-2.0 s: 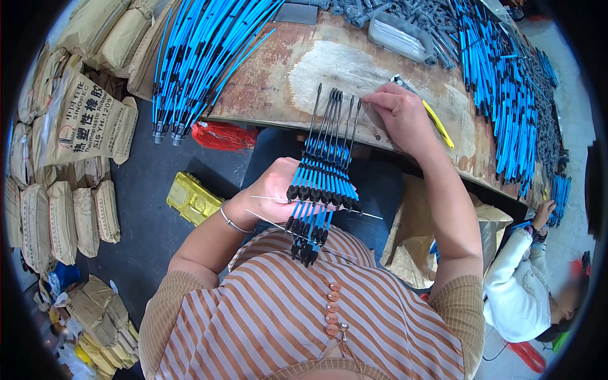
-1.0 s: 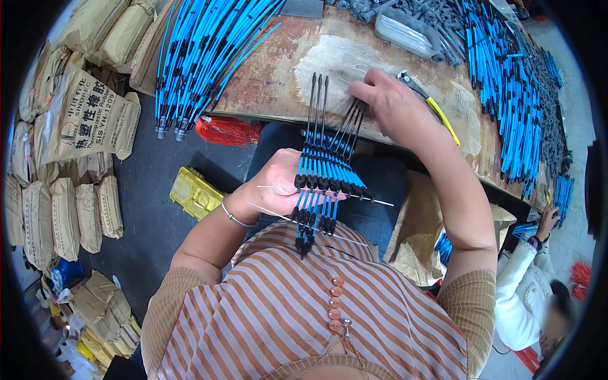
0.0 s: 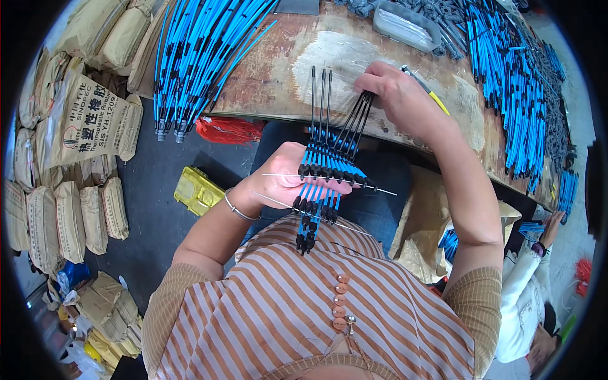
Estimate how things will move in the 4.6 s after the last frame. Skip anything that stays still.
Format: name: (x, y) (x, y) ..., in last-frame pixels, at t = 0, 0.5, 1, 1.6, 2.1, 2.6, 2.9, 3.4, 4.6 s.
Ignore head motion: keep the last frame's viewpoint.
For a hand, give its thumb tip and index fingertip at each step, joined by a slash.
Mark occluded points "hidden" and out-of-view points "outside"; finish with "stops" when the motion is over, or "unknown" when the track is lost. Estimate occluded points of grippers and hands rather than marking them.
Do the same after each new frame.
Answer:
bundle of blue and black umbrella ribs: (327, 161) (326, 157) (323, 155) (322, 155) (321, 154) (322, 158) (318, 154) (322, 154) (326, 237)
thin metal wire: hidden hidden hidden (352, 76) (346, 74) (345, 72) (341, 70) (342, 70) hidden
left hand: (338, 198)/(349, 185) (326, 176)/(347, 163) (331, 190)/(347, 174) (328, 190)/(341, 175) (323, 168)/(337, 163) (325, 192)/(339, 172) (305, 164)/(337, 159) (310, 172)/(341, 157) (317, 253)/(331, 247)
right hand: (380, 95)/(364, 87) (383, 97)/(366, 86) (380, 93)/(364, 84) (382, 88)/(365, 84) (369, 93)/(345, 80) (370, 95)/(354, 86) (365, 89)/(349, 82) (367, 87)/(349, 81) (364, 141)/(339, 136)

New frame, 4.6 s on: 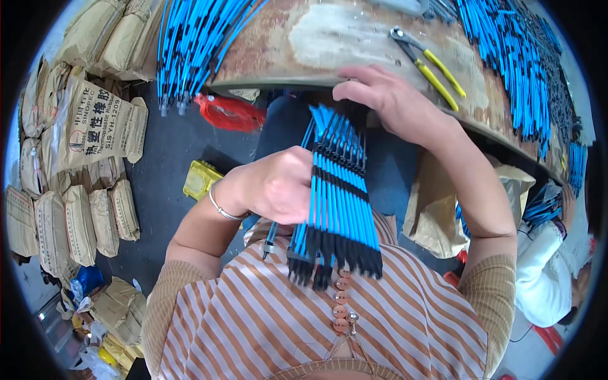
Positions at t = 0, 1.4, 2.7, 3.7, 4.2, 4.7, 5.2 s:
bundle of blue and black umbrella ribs: (334, 195) (357, 149) (348, 140) (346, 136) (349, 142) (347, 136) (351, 132)
gray plastic umbrella hub: hidden hidden hidden (313, 69) (326, 90) (331, 89) (339, 87)
left hand: (326, 214)/(340, 207) (353, 173)/(353, 138) (326, 113)/(329, 90) (307, 58)/(317, 47) (310, 83)/(327, 71) (316, 81)/(332, 69) (340, 111)/(342, 70)
right hand: (365, 99)/(339, 95) (337, 153)/(369, 123) (337, 139)/(347, 132) (338, 135)/(346, 127) (340, 136)/(348, 127) (340, 132)/(348, 123) (340, 129)/(350, 119)

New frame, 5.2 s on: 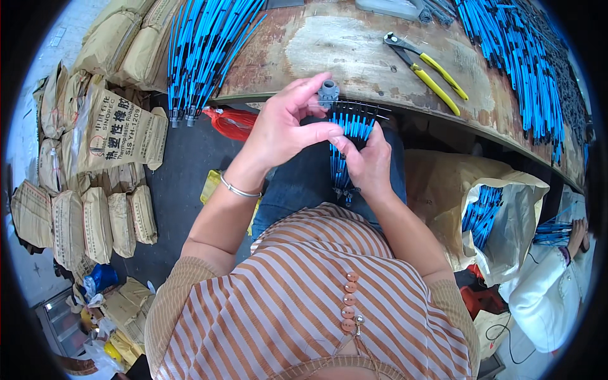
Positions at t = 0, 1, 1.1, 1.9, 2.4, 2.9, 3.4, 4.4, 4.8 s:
bundle of blue and black umbrella ribs: (346, 138) (338, 144) (339, 143) (333, 157) (333, 164) (329, 159) (329, 153) (361, 151) (352, 158)
gray plastic umbrella hub: (329, 94) (320, 102) (322, 101) (319, 109) (317, 122) (311, 114) (315, 110) (373, 105) (352, 104)
left hand: (330, 117)/(332, 77) (319, 120)/(318, 90) (320, 120)/(320, 90) (316, 127)/(320, 94) (315, 139)/(325, 106) (305, 133)/(311, 101) (306, 127)/(318, 97) (233, 86)/(268, 69) (347, 136)/(334, 101)
right hand: (337, 136)/(348, 126) (330, 138)/(345, 126) (330, 139)/(344, 124) (329, 143)/(343, 127) (324, 155)/(338, 139) (328, 144)/(333, 140) (325, 139)/(322, 140) (368, 136)/(352, 128) (353, 137)/(347, 132)

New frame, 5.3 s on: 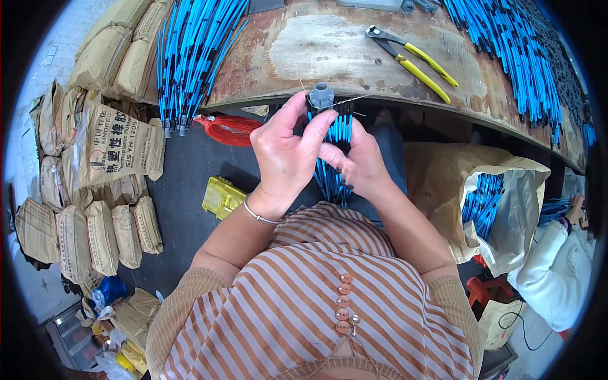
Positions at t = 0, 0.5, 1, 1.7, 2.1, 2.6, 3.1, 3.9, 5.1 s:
bundle of blue and black umbrella ribs: (333, 157) (336, 151) (338, 147) (345, 140) (341, 141) (335, 143) (337, 143) (334, 148) (333, 152)
gray plastic umbrella hub: (321, 97) (334, 89) (332, 87) (352, 77) (347, 79) (338, 80) (342, 82) (341, 85) (341, 91)
left hand: (329, 117)/(313, 97) (331, 116)/(320, 91) (330, 108)/(337, 73) (352, 95)/(353, 64) (344, 105)/(357, 67) (330, 79)/(349, 65) (337, 70)/(353, 68) (339, 74)/(355, 71) (331, 120)/(350, 81)
right hand: (319, 143)/(326, 130) (326, 135)/(330, 119) (332, 136)/(330, 120) (328, 120)/(345, 103) (326, 125)/(342, 105) (323, 130)/(337, 109) (324, 128)/(341, 109) (323, 127)/(341, 110) (322, 139)/(335, 114)

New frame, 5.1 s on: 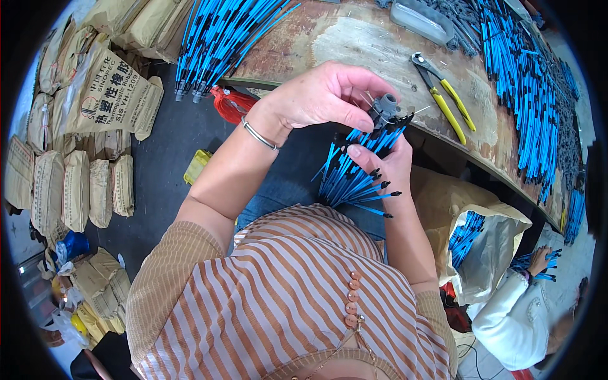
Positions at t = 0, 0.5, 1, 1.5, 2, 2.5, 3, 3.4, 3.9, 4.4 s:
bundle of blue and black umbrella ribs: (357, 161) (356, 163) (356, 164) (358, 160) (357, 161) (357, 163) (355, 159) (354, 161) (346, 158) (344, 164)
gray plastic umbrella hub: (385, 107) (383, 111) (380, 114) (374, 111) (371, 111) (374, 112) (369, 106) (369, 107) (350, 102) (343, 117)
left hand: (369, 132)/(394, 101) (370, 136)/(396, 106) (365, 141)/(389, 112) (369, 134)/(381, 106) (367, 136)/(377, 102) (371, 137)/(380, 103) (365, 129)/(374, 100) (365, 127)/(374, 99) (344, 123)/(355, 90) (337, 139)/(352, 105)
right hand: (347, 145)/(364, 124) (346, 151)/(361, 129) (344, 153)/(359, 132) (347, 150)/(353, 124) (372, 137)/(357, 118) (366, 136)/(356, 118) (368, 130)/(355, 112) (363, 128)/(356, 121) (357, 123)/(346, 128) (348, 135)/(329, 136)

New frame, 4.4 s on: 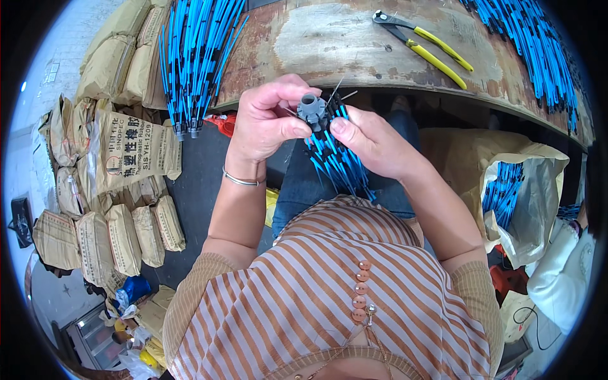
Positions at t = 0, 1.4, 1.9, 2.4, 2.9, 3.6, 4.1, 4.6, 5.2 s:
bundle of blue and black umbrella ribs: (334, 152) (345, 145) (322, 140) (311, 141) (310, 165) (311, 175) (301, 175) (315, 176) (318, 176)
gray plastic umbrella hub: (311, 107) (327, 72) (292, 83) (275, 88) (273, 113) (272, 136) (258, 137) (272, 149) (276, 148)
left hand: (313, 130)/(316, 93) (333, 88)/(309, 67) (299, 99)/(276, 73) (296, 99)/(277, 74) (283, 123)/(280, 90) (300, 157)/(296, 116) (291, 142)/(289, 119) (301, 151)/(303, 133) (309, 154)/(306, 141)
right hand: (329, 122)/(319, 128) (337, 103)/(333, 105) (325, 118)/(328, 108) (307, 121)/(311, 109) (304, 134)/(319, 131) (311, 159)/(308, 140) (297, 157)/(300, 146) (321, 149)/(318, 139) (327, 153)/(330, 150)

